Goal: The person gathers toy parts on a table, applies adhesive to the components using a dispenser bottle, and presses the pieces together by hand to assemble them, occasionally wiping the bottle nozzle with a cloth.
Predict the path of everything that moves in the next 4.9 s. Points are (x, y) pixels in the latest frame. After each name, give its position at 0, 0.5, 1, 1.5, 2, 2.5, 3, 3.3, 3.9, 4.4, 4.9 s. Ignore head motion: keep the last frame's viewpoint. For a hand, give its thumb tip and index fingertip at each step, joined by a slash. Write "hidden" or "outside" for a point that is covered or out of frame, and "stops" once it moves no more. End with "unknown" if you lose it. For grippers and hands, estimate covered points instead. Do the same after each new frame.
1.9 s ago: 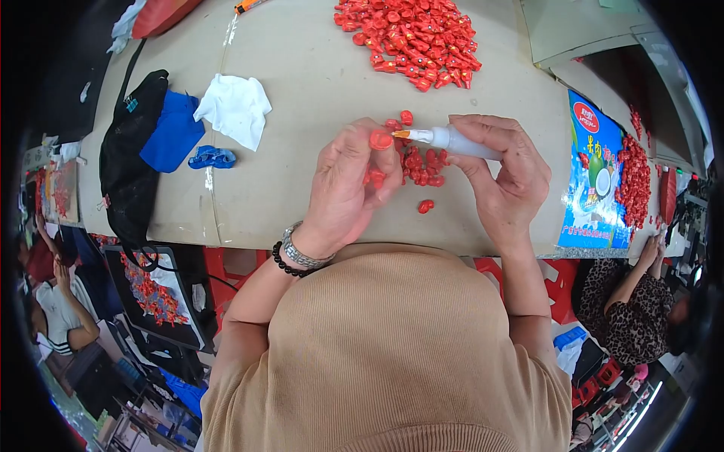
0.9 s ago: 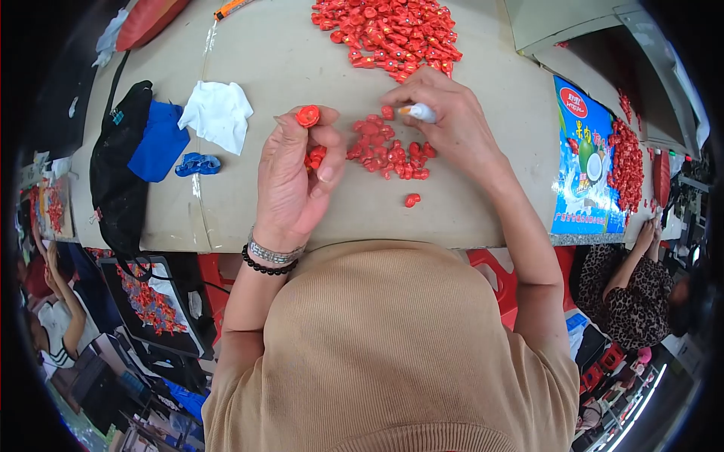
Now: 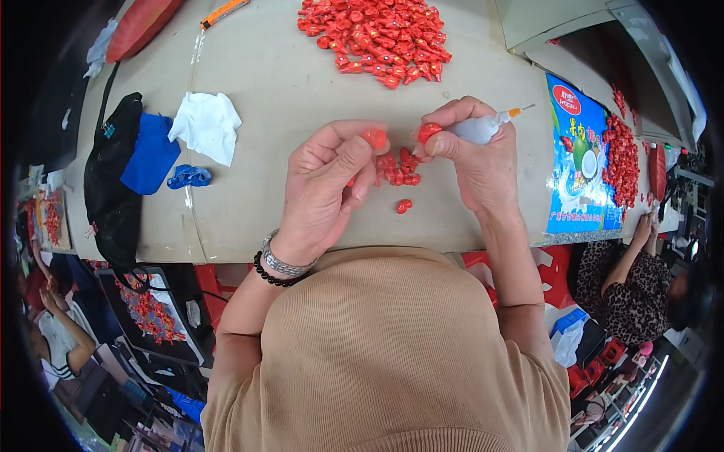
glue bottle with orange nozzle: (477, 129) (472, 132) (476, 136) (467, 177) (468, 193) (461, 199) (469, 162) (465, 177) (455, 180) (460, 170) (558, 140)
red cone-shaped toy body: (374, 139) (385, 145) (384, 144) (377, 142) (385, 150) (387, 153) (383, 146) (390, 160) (389, 162) (397, 151) (515, 114)
small red toy head piece: (429, 133) (416, 140) (419, 139) (404, 139) (402, 150) (400, 154) (399, 150) (402, 161) (400, 161) (408, 151) (526, 117)
left hand: (359, 134)/(381, 129) (377, 144)/(385, 139) (374, 144)/(383, 141) (358, 138)/(372, 148) (369, 143)/(380, 153) (375, 147)/(377, 162) (373, 147)/(375, 144) (386, 164)/(388, 159) (386, 166)/(384, 165) (392, 156)/(393, 155) (386, 159)/(379, 130)
right hand: (423, 143)/(431, 125) (415, 137)/(423, 132) (421, 134)/(426, 125) (414, 147)/(420, 143) (406, 158)/(421, 159) (410, 171)/(416, 163) (414, 158)/(419, 134) (404, 167)/(413, 153) (400, 167)/(407, 159) (402, 160)/(418, 151) (530, 118)/(532, 122)

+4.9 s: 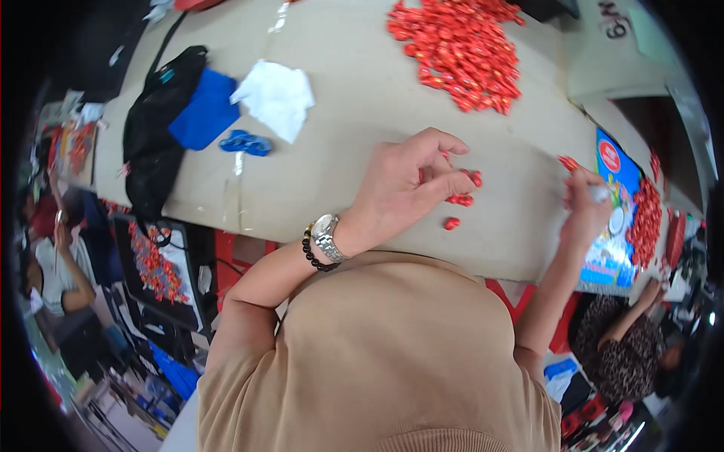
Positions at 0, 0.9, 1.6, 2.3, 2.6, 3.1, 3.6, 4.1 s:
glue bottle with orange nozzle: (598, 194) (506, 141) (386, 141) (384, 146) (363, 157) (373, 165) (445, 151) (529, 150)
blue cloth: (205, 110) (212, 94) (311, 92) (329, 113) (319, 113) (252, 78) (224, 73) (231, 79)
red cone-shaped toy body: (566, 162) (584, 176) stops
small red toy head piece: (575, 167) (588, 184) stops
left hand: (458, 178)/(456, 150) (198, 102)/(194, 101) (286, 93)/(298, 83) (299, 98)/(317, 90) (286, 94)/(302, 100) (184, 60)/(203, 66) (203, 42)/(197, 32) (382, 124)/(402, 105)
right hand: (579, 169)/(579, 172) (481, 150)/(489, 107) (375, 163)/(364, 121) (376, 160)/(364, 131) (350, 169)/(343, 141) (362, 176)/(349, 148) (436, 158)/(423, 129) (526, 160)/(520, 117)

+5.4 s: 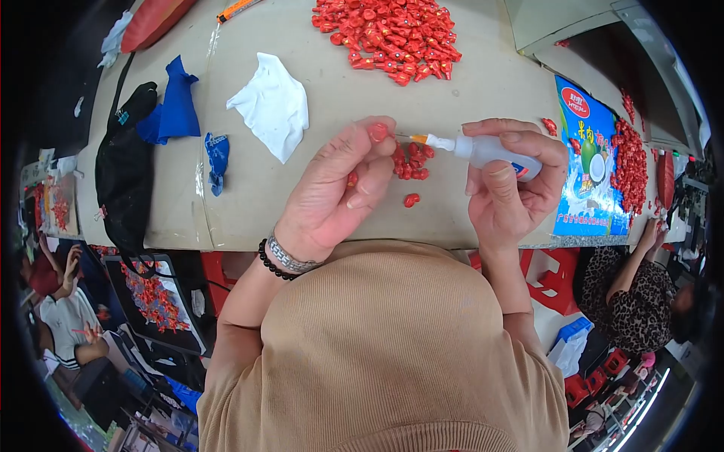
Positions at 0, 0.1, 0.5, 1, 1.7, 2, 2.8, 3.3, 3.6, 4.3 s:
glue bottle with orange nozzle: (492, 154) (486, 156) (472, 159) (462, 159) (457, 156) (459, 156) (463, 155) (464, 159) stops
red cone-shaped toy body: (378, 132) (381, 136) (379, 138) (378, 139) (376, 138) (375, 137) (377, 137) (373, 136) (373, 138) (364, 138)
left hand: (356, 127)/(391, 124) (359, 128)/(391, 128) (357, 125)/(381, 135) (353, 125)/(381, 141) (351, 123)/(376, 140) (352, 123)/(375, 138) (357, 132)/(379, 131) (353, 134)/(373, 127) (357, 139)/(369, 127) (361, 142)/(357, 125)
right hand: (497, 162)/(512, 138) (485, 164)/(506, 146) (460, 164)/(481, 146) (447, 165)/(468, 147) (442, 161)/(467, 145) (443, 162)/(466, 144) (445, 162)/(472, 144) (452, 168)/(476, 152) stops

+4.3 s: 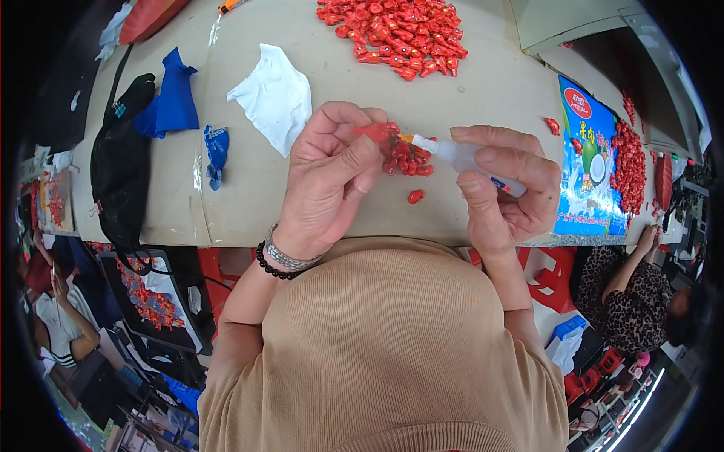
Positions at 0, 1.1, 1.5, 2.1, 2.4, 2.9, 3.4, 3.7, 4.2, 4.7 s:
glue bottle with orange nozzle: (473, 159) (469, 147) (459, 149) (460, 146) (465, 150) (460, 151) (496, 129) (497, 127) (474, 141) (470, 143)
red cone-shaped toy body: (373, 132) (367, 128) (371, 132) (370, 132) (364, 128) (362, 130) (348, 123) (310, 108) (348, 123) (366, 129)
left hand: (370, 135)/(366, 118) (351, 125)/(372, 124) (357, 132)/(368, 119) (358, 135)/(368, 119) (351, 130)/(362, 114) (347, 130)/(362, 117) (332, 123)/(349, 112) (296, 111)/(313, 101) (331, 123)/(352, 116) (348, 129)/(367, 125)
right hand: (461, 166)/(488, 153) (461, 155)/(473, 125) (453, 159)/(460, 132) (451, 155)/(468, 128) (457, 159)/(469, 134) (453, 160)/(462, 135) (478, 136)/(491, 99) (481, 134)/(493, 105) (450, 142)/(451, 121) (448, 143)/(454, 133)

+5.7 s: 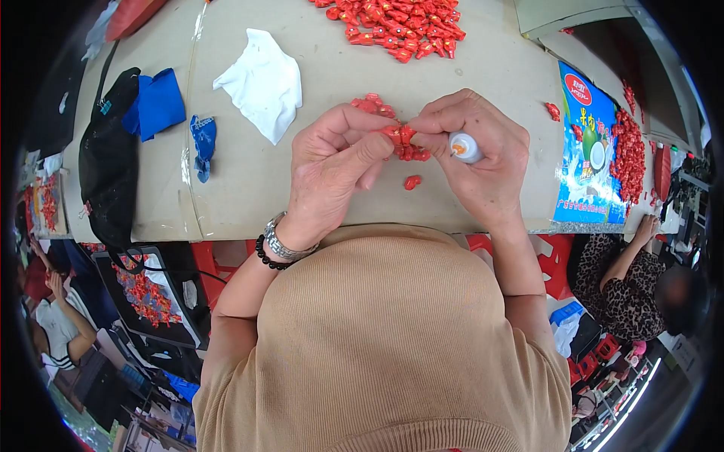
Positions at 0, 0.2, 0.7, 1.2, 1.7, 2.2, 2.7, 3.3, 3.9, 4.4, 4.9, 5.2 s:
glue bottle with orange nozzle: (464, 147) (464, 149) (467, 161) (471, 156) (473, 147) (465, 175) (468, 191) (500, 166) (565, 127) (518, 122) (480, 134) (474, 133)
red cone-shaped toy body: (391, 134) (394, 137) (402, 148) (403, 135) (408, 121) (409, 137) (414, 151) (434, 126) (530, 110) stops
small red toy head piece: (406, 134) (407, 137) (413, 148) (414, 136) (428, 122) (422, 137) (424, 151) (453, 132) (538, 115) stops
red cone-shaped toy body: hidden hidden hidden (353, 143) (350, 141) hidden hidden hidden (378, 125) (385, 113) stops
left hand: (388, 137)/(388, 126) (390, 141)/(389, 129) (401, 151)/(397, 142) (405, 143)/(400, 132) (400, 131)/(400, 107) (398, 138)/(402, 124) (404, 149)/(411, 139) (419, 140)/(420, 99) (358, 96)/(380, 93) (365, 109)/(390, 104) (364, 105)/(392, 118) (367, 106)/(388, 125)
right hand: (423, 134)/(425, 127) (422, 138)/(424, 132) (417, 147)/(429, 141) (416, 141)/(430, 134) (422, 131)/(434, 118) (415, 148)/(430, 133) (412, 162)/(428, 150) (445, 141)/(459, 133) (546, 115)/(552, 110) (499, 133)/(516, 94) (469, 145)/(488, 125) (469, 142)/(481, 125)

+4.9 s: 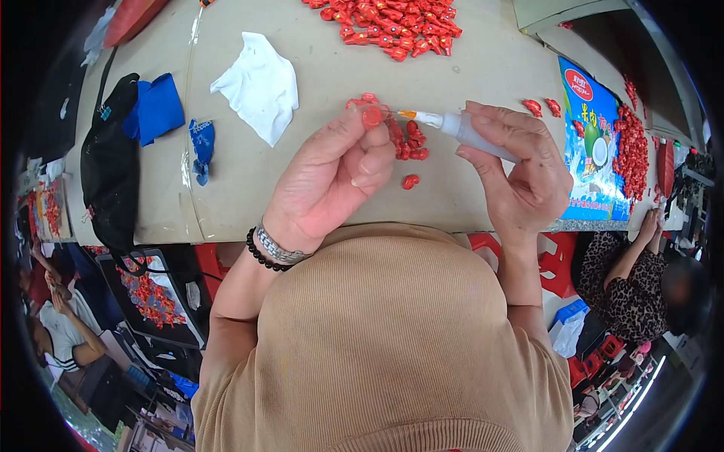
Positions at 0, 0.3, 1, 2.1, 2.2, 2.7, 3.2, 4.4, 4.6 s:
glue bottle with orange nozzle: (473, 132) (467, 131) (468, 133) (465, 133) (464, 133) (472, 132) (453, 133) (440, 139) (440, 138)
red cone-shaped toy body: (371, 116) (374, 118) (373, 115) (377, 117) (375, 116) (362, 109) (352, 117) (354, 129) (355, 129)
left hand: (355, 106)/(383, 118) (358, 107)/(379, 125) (352, 109)/(377, 104) (359, 124)/(373, 100) (359, 125)/(369, 101) (349, 113)/(360, 96) (325, 101)/(363, 121) (324, 105)/(359, 133) (325, 104)/(360, 132)
right hand: (462, 143)/(481, 123) (463, 140)/(474, 122) (457, 141)/(473, 124) (456, 144)/(472, 126) (457, 143)/(472, 126) (455, 145)/(479, 124) (445, 147)/(459, 123) (430, 152)/(448, 129) (429, 153)/(445, 128)

